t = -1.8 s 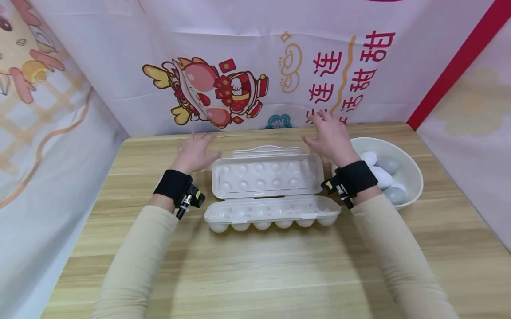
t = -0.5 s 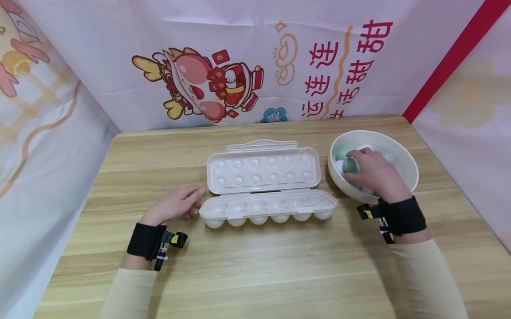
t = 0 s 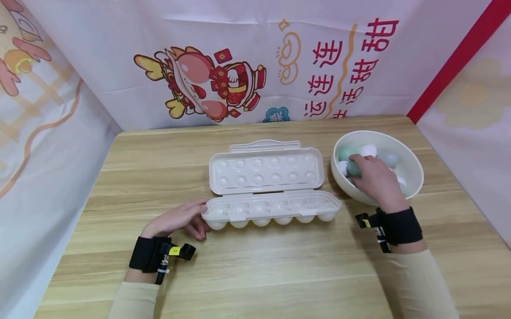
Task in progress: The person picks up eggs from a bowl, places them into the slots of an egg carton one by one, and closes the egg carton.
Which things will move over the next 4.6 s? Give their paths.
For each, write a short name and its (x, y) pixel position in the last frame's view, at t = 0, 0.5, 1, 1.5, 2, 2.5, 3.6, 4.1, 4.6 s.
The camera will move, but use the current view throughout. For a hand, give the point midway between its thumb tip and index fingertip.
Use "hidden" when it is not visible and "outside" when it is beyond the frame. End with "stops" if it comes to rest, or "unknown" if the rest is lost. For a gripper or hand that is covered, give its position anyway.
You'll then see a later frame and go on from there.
green egg: (354, 168) (355, 168) (354, 168) (354, 168) (354, 168) (354, 167) (368, 155) (359, 159) (332, 173)
right hand: (347, 168) (348, 168) (348, 167) (348, 166) (347, 166) (347, 165) (360, 148) (354, 159) (325, 176)

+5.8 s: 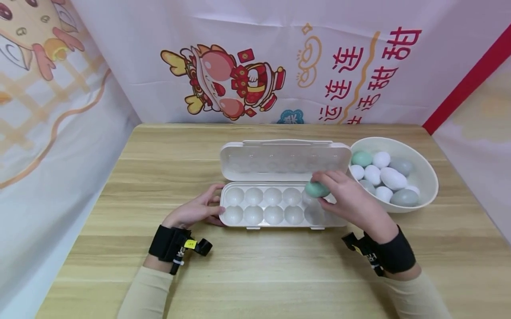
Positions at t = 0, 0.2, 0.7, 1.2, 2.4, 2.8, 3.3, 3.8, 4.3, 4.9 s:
green egg: (317, 189) (308, 191) (288, 195) (262, 198) hidden hidden hidden (232, 201) (233, 199) (237, 194)
right hand: (311, 191) (302, 193) (283, 195) (258, 198) (224, 198) (221, 194) (221, 195) (224, 195) (227, 195) (243, 195)

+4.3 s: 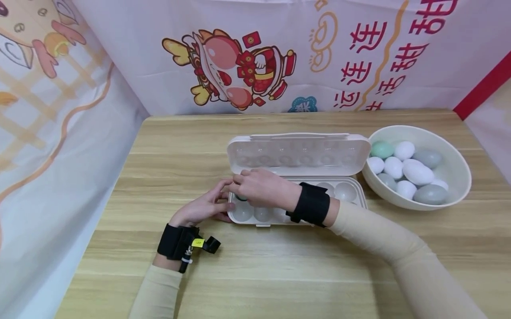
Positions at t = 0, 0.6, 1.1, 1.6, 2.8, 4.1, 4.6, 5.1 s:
right hand: (234, 193) (250, 192) (273, 189) (308, 183) (342, 192) (372, 181) (382, 180) (390, 179)

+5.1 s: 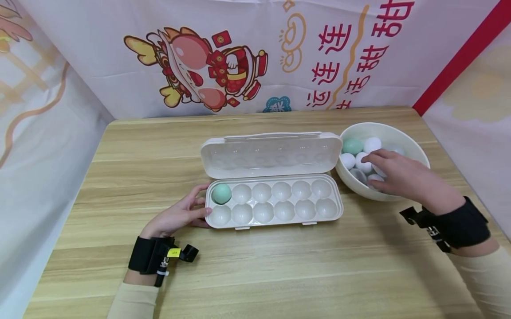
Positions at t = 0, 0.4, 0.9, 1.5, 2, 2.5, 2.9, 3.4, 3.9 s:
white egg: (380, 168) (380, 167) (380, 163) (379, 161) (376, 162) (375, 163) (375, 163) (376, 159) (381, 156)
right hand: (360, 174) (365, 171) (369, 168) (368, 166) (366, 169) (367, 170) (368, 170) (371, 165) (374, 160)

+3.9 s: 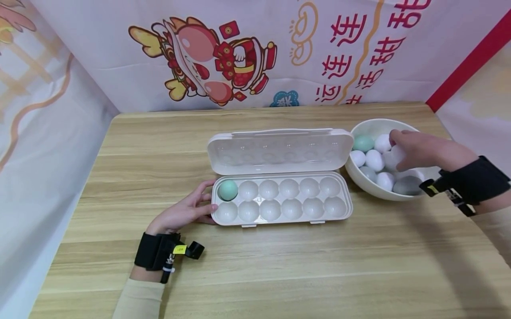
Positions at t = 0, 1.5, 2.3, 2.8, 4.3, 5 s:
white egg: (398, 155) (380, 160) (359, 167) (353, 172) (293, 180) (258, 188)
right hand: (386, 158) (369, 164) (350, 168) (343, 173) (286, 183) (253, 189)

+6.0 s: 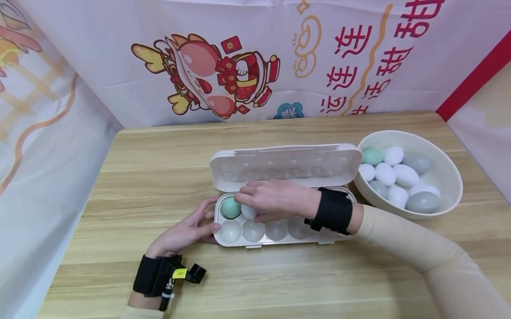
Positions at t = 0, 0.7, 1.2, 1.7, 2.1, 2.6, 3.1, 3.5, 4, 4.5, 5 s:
right hand: (244, 213) (243, 212) (241, 212) (241, 213) (243, 213) (248, 210) (256, 206) (267, 203) (276, 206) (288, 208) (294, 208)

